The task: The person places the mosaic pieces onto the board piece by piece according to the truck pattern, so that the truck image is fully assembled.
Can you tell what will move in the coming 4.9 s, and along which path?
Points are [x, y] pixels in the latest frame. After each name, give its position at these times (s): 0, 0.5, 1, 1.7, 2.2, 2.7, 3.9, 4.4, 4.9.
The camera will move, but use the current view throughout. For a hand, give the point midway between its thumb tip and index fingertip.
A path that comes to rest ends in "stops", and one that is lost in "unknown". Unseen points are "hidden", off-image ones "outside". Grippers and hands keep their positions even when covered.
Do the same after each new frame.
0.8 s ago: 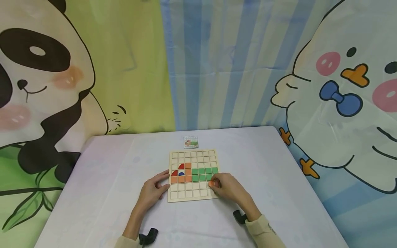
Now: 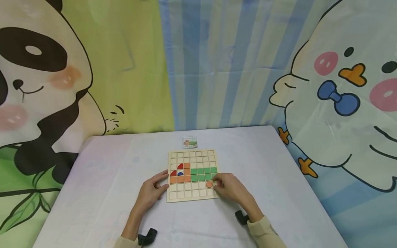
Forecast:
round orange mosaic piece: hidden hidden [238, 194] [239, 194] [239, 193] [238, 192] [214, 188] [203, 188] [196, 188]
right hand: [212, 186] [223, 186] [236, 190] [237, 196] [237, 197] [236, 195] [212, 190] [201, 190] [193, 189]

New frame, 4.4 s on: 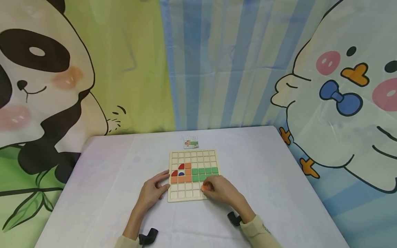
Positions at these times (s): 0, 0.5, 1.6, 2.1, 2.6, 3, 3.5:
round orange mosaic piece: [204, 188] [197, 188] [185, 186] [183, 186] stops
right hand: [201, 190] [194, 189] [183, 188] [179, 188] [179, 188] [179, 188] [182, 188]

